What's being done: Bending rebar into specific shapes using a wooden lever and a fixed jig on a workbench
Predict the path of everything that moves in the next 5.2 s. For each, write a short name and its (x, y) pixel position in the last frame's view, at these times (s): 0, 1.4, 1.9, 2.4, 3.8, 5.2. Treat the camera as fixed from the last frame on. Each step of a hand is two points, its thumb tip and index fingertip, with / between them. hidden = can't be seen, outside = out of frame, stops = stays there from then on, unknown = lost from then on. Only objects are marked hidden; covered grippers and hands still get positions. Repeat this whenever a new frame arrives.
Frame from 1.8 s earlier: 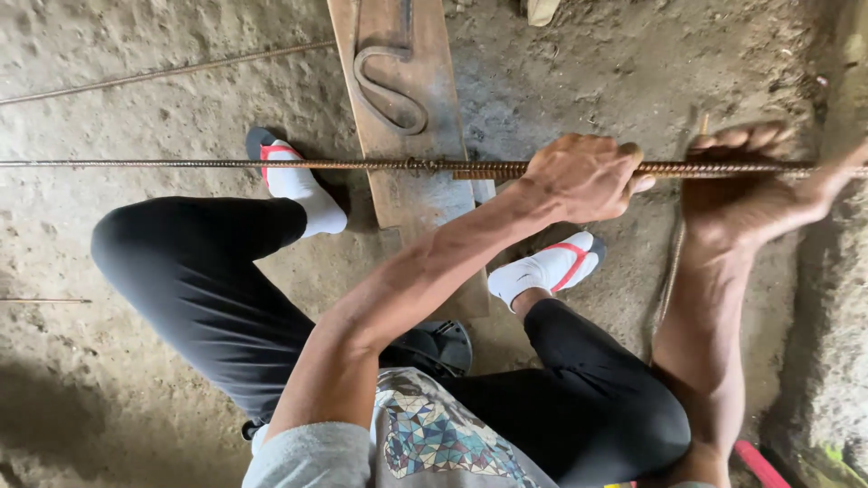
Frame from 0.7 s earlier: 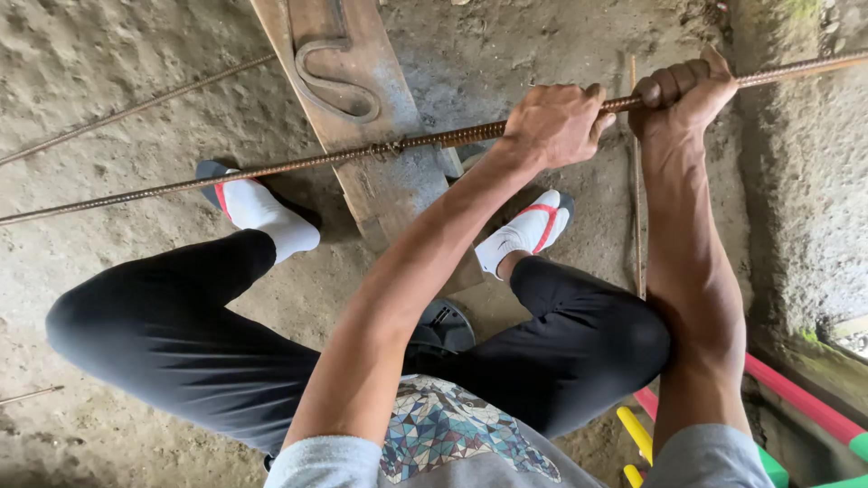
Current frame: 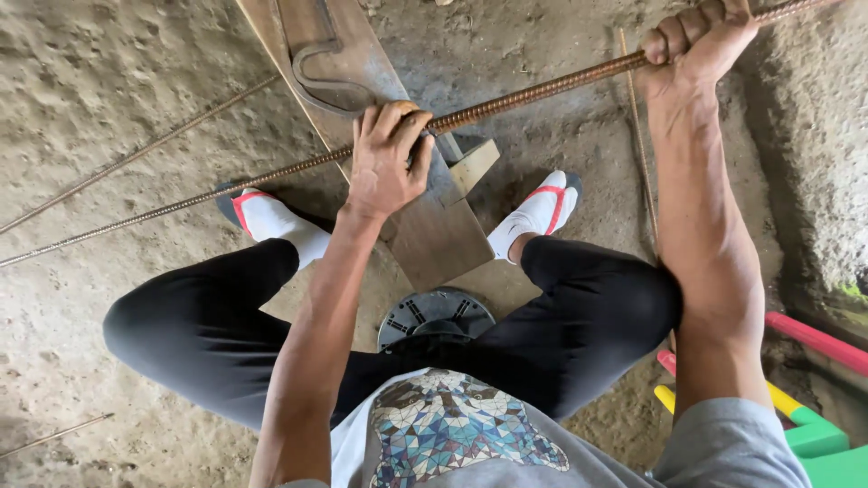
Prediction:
long ribbed rebar rod: (400, 134) (416, 136) (589, 168) (387, 137) (393, 128) (412, 138)
short rebar piece: (631, 62) hidden hidden (667, 178) (632, 181) (632, 181)
metal-frame hacksaw: (309, 30) (309, 30) (309, 30) (309, 30) outside (479, 178)
left hand: (431, 134)/(429, 116) (427, 136)/(426, 127) (655, 216)/(653, 200) (427, 131)/(421, 121) (430, 148)/(428, 141) (435, 128)/(427, 136)

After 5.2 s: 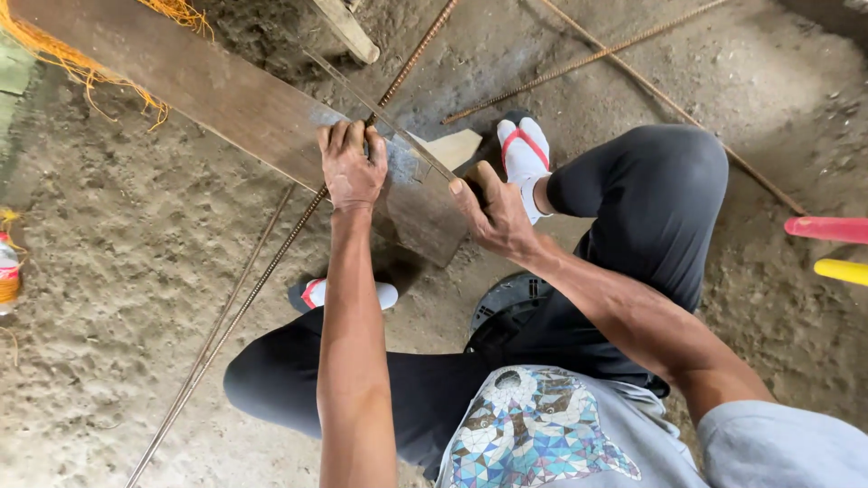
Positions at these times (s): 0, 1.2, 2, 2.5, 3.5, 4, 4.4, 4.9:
metal-frame hacksaw: (393, 129) (388, 140) (390, 147) (372, 139) (371, 140) (363, 130) (343, 124) (352, 128)
right hand: (456, 188)/(467, 193) (457, 201)/(469, 209) (452, 208)/(464, 214) (430, 188)/(448, 197) (423, 187)/(438, 162) (403, 172)/(420, 151) (380, 163)/(395, 165) (401, 168)/(417, 172)

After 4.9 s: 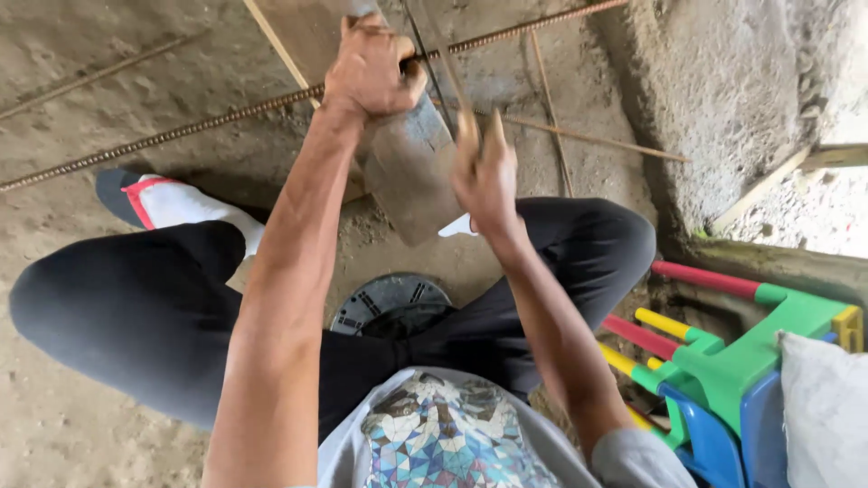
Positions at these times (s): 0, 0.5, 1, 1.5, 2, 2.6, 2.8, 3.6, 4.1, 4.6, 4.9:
metal-frame hacksaw: (437, 57) (447, 82) (450, 105) (501, 59) (508, 72) (461, 48) (448, 50) (449, 71) (442, 68) (449, 91) (436, 66)
left hand: (415, 72)/(396, 80) (417, 64)/(400, 78) (412, 67)/(399, 78) (411, 66)/(407, 57) (290, 93)/(260, 72) (278, 115)/(235, 140) (278, 117)/(235, 141) (284, 106)/(237, 147) (250, 79)/(234, 136) (251, 84)/(245, 131) (249, 88)/(239, 131)
right hand: (467, 133)/(471, 146) (488, 174)/(502, 159) (490, 202)/(495, 194) (531, 119)/(527, 145) (530, 145)/(532, 163) (498, 139)/(494, 154) (487, 137)/(487, 157) (484, 165)/(491, 153) (470, 171)/(476, 165) (482, 206)/(492, 193) (468, 168)/(462, 163)

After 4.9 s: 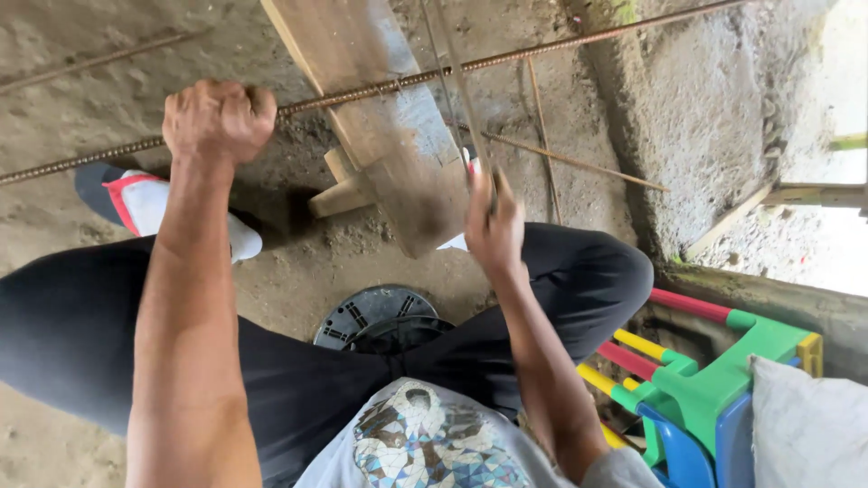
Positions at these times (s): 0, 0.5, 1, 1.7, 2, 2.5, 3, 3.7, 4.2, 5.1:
long ribbed rebar rod: (393, 85) (393, 85) (394, 89) (393, 82) (396, 84) (393, 82) (391, 88) (379, 91) (368, 89) (378, 92)
metal-frame hacksaw: (454, 81) (459, 35) (459, 30) outside (480, 143) (471, 116) outside outside (434, 42) (451, 31)
left hand: (254, 84)/(240, 127) (258, 95)/(244, 116) (257, 94)/(242, 114) (249, 93)/(240, 118) (246, 93)/(238, 120) (241, 89)/(235, 112) (250, 96)/(243, 115) (256, 100)/(245, 120) (256, 104)/(241, 115) (246, 95)/(251, 123)
right hand: (478, 185)/(470, 179) (490, 122)/(471, 146) (487, 126)/(477, 154) (485, 95)/(464, 132) (507, 238)/(499, 264) (504, 220)/(491, 239) (482, 86)/(469, 145) (462, 69)/(453, 131) (489, 150)/(474, 197) (478, 150)/(485, 119)

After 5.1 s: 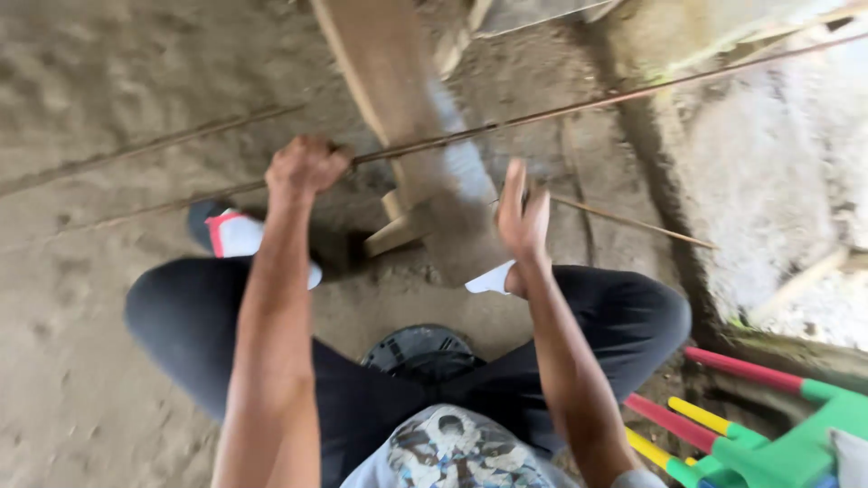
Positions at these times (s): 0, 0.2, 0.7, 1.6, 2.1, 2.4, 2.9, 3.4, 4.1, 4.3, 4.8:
metal-frame hacksaw: (488, 95) (501, 181) (487, 124) (491, 118) (505, 173) (474, 46) (490, 100) (508, 181) (500, 123) (481, 44) (483, 50)
left hand: (325, 146)/(326, 166) (325, 157)/(323, 163) (336, 143)/(323, 157) (338, 145)/(330, 154) (338, 150)/(332, 159) (340, 152)/(333, 161) (335, 149)/(332, 154) (341, 146)/(340, 156) stops
right hand: (511, 190)/(517, 164) (543, 257)/(529, 291) (523, 211)/(513, 250) (517, 210)/(521, 243) (545, 257)/(531, 302) (510, 115)/(498, 173) (529, 176)/(515, 224) (540, 246)/(532, 287) (531, 198)/(520, 244) (517, 116)/(506, 168) (517, 135)/(502, 187)

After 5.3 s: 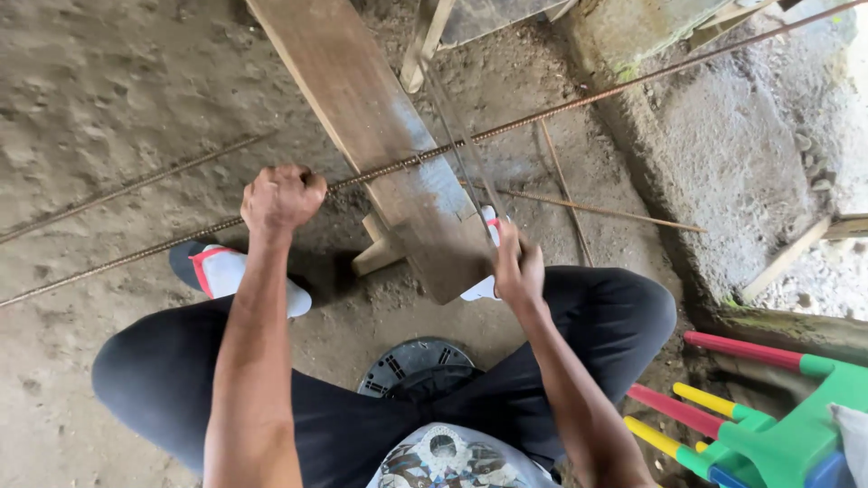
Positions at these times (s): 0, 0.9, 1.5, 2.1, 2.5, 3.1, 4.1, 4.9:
metal-frame hacksaw: (461, 146) (471, 170) (479, 184) (479, 185) (441, 92) (437, 91) (465, 143) (446, 84)
right hand: (506, 227)/(498, 271) (524, 282)/(520, 256) (524, 278)/(518, 278) (533, 274)/(532, 298) (491, 187)/(495, 209) (498, 164)/(482, 207) (531, 223)/(518, 255) (497, 159)/(492, 211)

